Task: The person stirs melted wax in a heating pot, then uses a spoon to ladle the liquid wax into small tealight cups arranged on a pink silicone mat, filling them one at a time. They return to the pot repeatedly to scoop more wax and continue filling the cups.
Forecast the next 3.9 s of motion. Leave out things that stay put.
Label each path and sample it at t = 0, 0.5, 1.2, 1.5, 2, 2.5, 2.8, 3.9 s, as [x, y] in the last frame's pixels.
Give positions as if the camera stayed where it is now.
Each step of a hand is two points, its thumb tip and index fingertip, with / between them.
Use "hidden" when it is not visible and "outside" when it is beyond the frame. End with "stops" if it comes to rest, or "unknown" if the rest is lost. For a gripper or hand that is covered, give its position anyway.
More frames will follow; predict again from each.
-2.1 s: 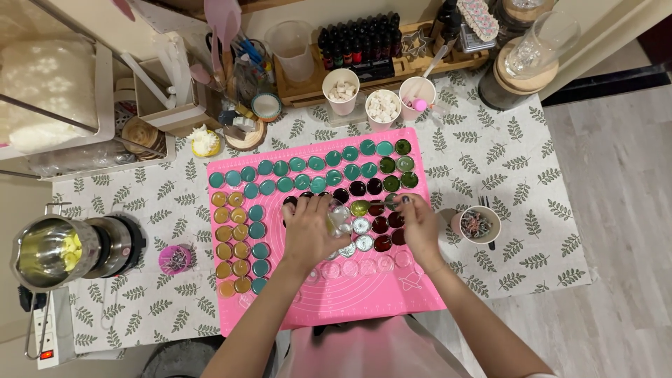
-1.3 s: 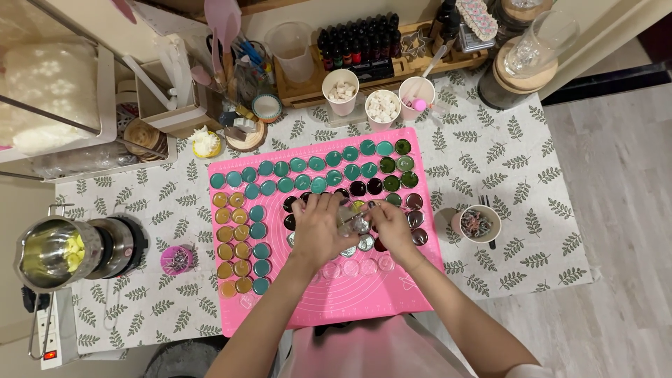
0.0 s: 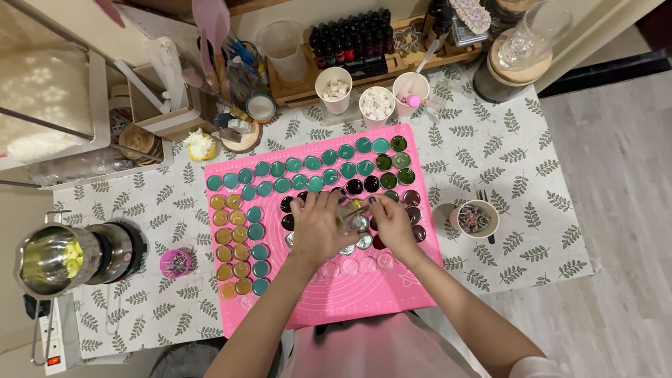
clear glass cup: [345, 216] [336, 219] [336, 219] [346, 218] [335, 221] [335, 220] [341, 221] [336, 229]
long metal spoon: [359, 210] [377, 202] [373, 201] [357, 212] [373, 204] [376, 207] [357, 215] [377, 221]
left hand: [353, 236]/[338, 197] [348, 237]/[331, 199] [350, 237]/[329, 198] [356, 235]/[338, 198] [349, 238]/[331, 200] [347, 240]/[329, 200] [350, 239]/[334, 201] [347, 250]/[330, 209]
right hand: [373, 202]/[364, 205] [401, 196]/[389, 196] [394, 198]/[383, 199] [371, 208]/[361, 209] [398, 198]/[386, 199] [393, 212]/[384, 207] [371, 213]/[361, 211] [398, 228]/[389, 221]

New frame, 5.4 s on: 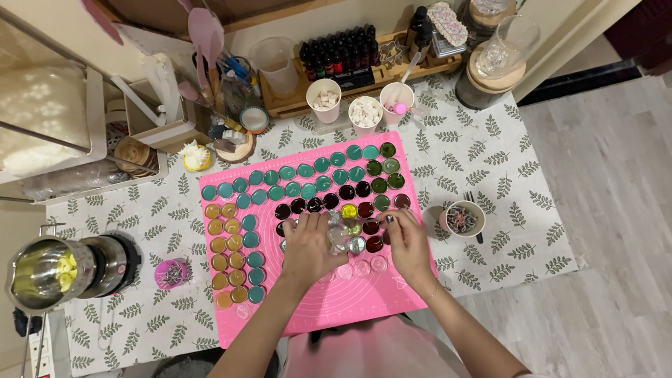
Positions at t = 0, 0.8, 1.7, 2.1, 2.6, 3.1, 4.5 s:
long metal spoon: [371, 222] [363, 224] [351, 226] [350, 231] [376, 219] [371, 215] [353, 234]
right hand: [390, 219]/[381, 219] [386, 215]/[374, 218] [364, 223]/[352, 220] [364, 221]/[353, 224] [400, 213]/[388, 213] [395, 213]/[385, 211] [373, 235]/[364, 228]

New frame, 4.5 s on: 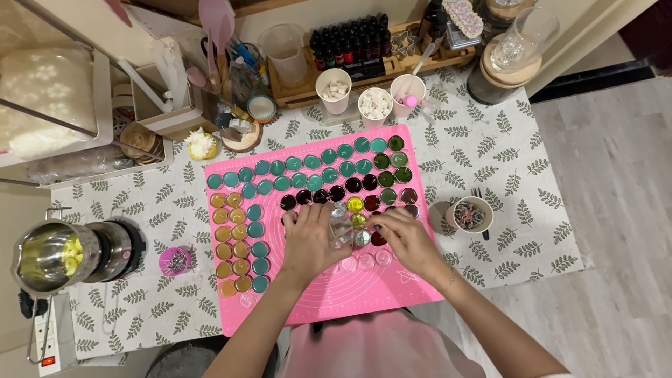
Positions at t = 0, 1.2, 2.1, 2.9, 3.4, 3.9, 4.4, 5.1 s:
clear glass cup: [338, 227] [344, 232] [339, 232] [322, 231] [317, 233] [319, 234] [328, 232] [317, 233]
long metal spoon: [359, 228] [364, 232] [346, 226] [349, 221] [372, 209] [361, 211] [336, 229] [358, 208]
left hand: [347, 249]/[332, 209] [351, 251]/[336, 210] [346, 254]/[331, 210] [337, 252]/[313, 210] [328, 251]/[306, 216] [330, 251]/[309, 215] [333, 253]/[315, 213] [329, 254]/[307, 217]
right hand: [380, 230]/[371, 223] [389, 241]/[378, 232] [364, 238]/[351, 225] [374, 214]/[362, 214] [399, 207]/[388, 205] [381, 216]/[371, 207] [350, 223]/[342, 225] [384, 199]/[372, 200]

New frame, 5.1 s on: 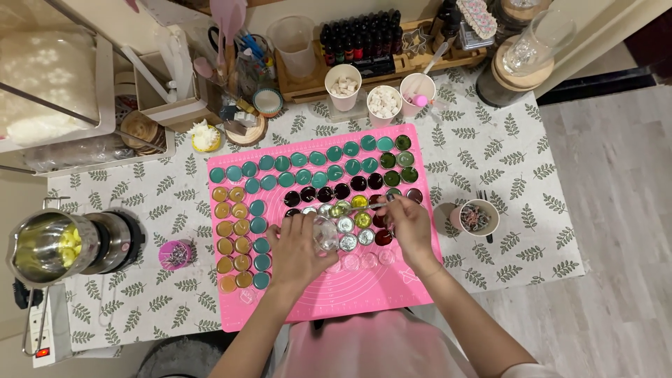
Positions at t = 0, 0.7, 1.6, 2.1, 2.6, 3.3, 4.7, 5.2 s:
clear glass cup: [322, 232] [327, 231] [324, 233] [326, 233] [348, 226] [352, 220] [334, 218] [340, 211]
long metal spoon: [364, 208] [356, 213] [367, 213] [368, 206] [379, 215] [402, 223] stops
left hand: [333, 254]/[312, 215] [337, 250]/[317, 209] [341, 255]/[315, 214] [337, 253]/[316, 216] [357, 252]/[345, 207] [357, 245]/[350, 209] [345, 239]/[330, 200] [351, 226]/[338, 185]
right hand: [392, 200]/[379, 200] [375, 211]/[365, 209] [394, 207]/[383, 207] [390, 209]/[381, 204] [406, 210]/[395, 208] [425, 228]/[416, 224] stops

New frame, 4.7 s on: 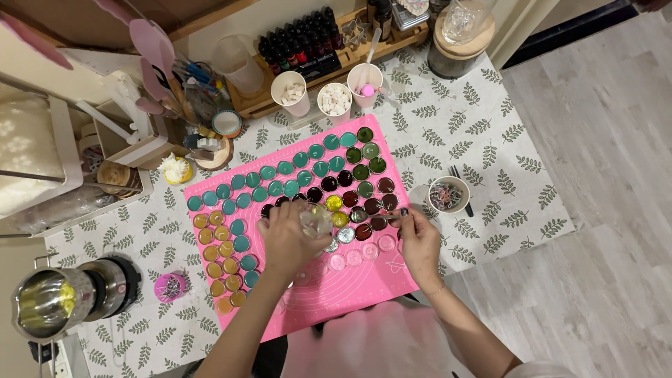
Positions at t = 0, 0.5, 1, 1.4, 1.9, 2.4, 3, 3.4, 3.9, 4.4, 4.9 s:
clear glass cup: [313, 222] [319, 213] [323, 209] [325, 208] [312, 215] [309, 215] [311, 209] [313, 207] [313, 206] [309, 220] [300, 226]
long metal spoon: [380, 215] [379, 217] [379, 216] [380, 217] [378, 217] [367, 219] [365, 217] [366, 216] [366, 215] [357, 215] [343, 212]
left hand: [327, 240]/[305, 205] [333, 226]/[312, 188] [329, 226]/[320, 188] [330, 218]/[321, 187] [330, 231]/[303, 196] [314, 232]/[303, 194] [316, 228]/[309, 196] [318, 229]/[310, 193] [317, 231]/[310, 192] [319, 239]/[298, 202] [313, 245]/[289, 204]
right hand: [405, 215]/[396, 213] [403, 218]/[393, 215] [403, 217]/[393, 215] [403, 216]/[393, 215] [402, 216]/[393, 214] [389, 218]/[380, 215] [389, 216]/[380, 213] [391, 213]/[382, 210] [391, 213]/[382, 211] [380, 214]/[370, 211] [367, 210]/[357, 209]

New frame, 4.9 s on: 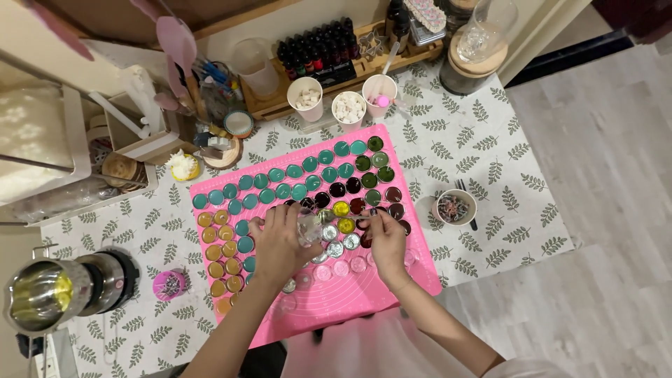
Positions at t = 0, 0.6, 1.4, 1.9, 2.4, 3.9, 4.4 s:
clear glass cup: [307, 228] [281, 233] [78, 371] outside outside outside outside
long metal spoon: [350, 216] [357, 210] [296, 251] [238, 263] outside outside hidden
left hand: [318, 248]/[297, 206] [301, 255]/[268, 214] outside/[88, 306] outside outside outside outside
right hand: [374, 215]/[363, 214] [391, 212]/[378, 209] [324, 253]/[319, 251] [263, 264]/[257, 261] outside/[18, 368] outside outside

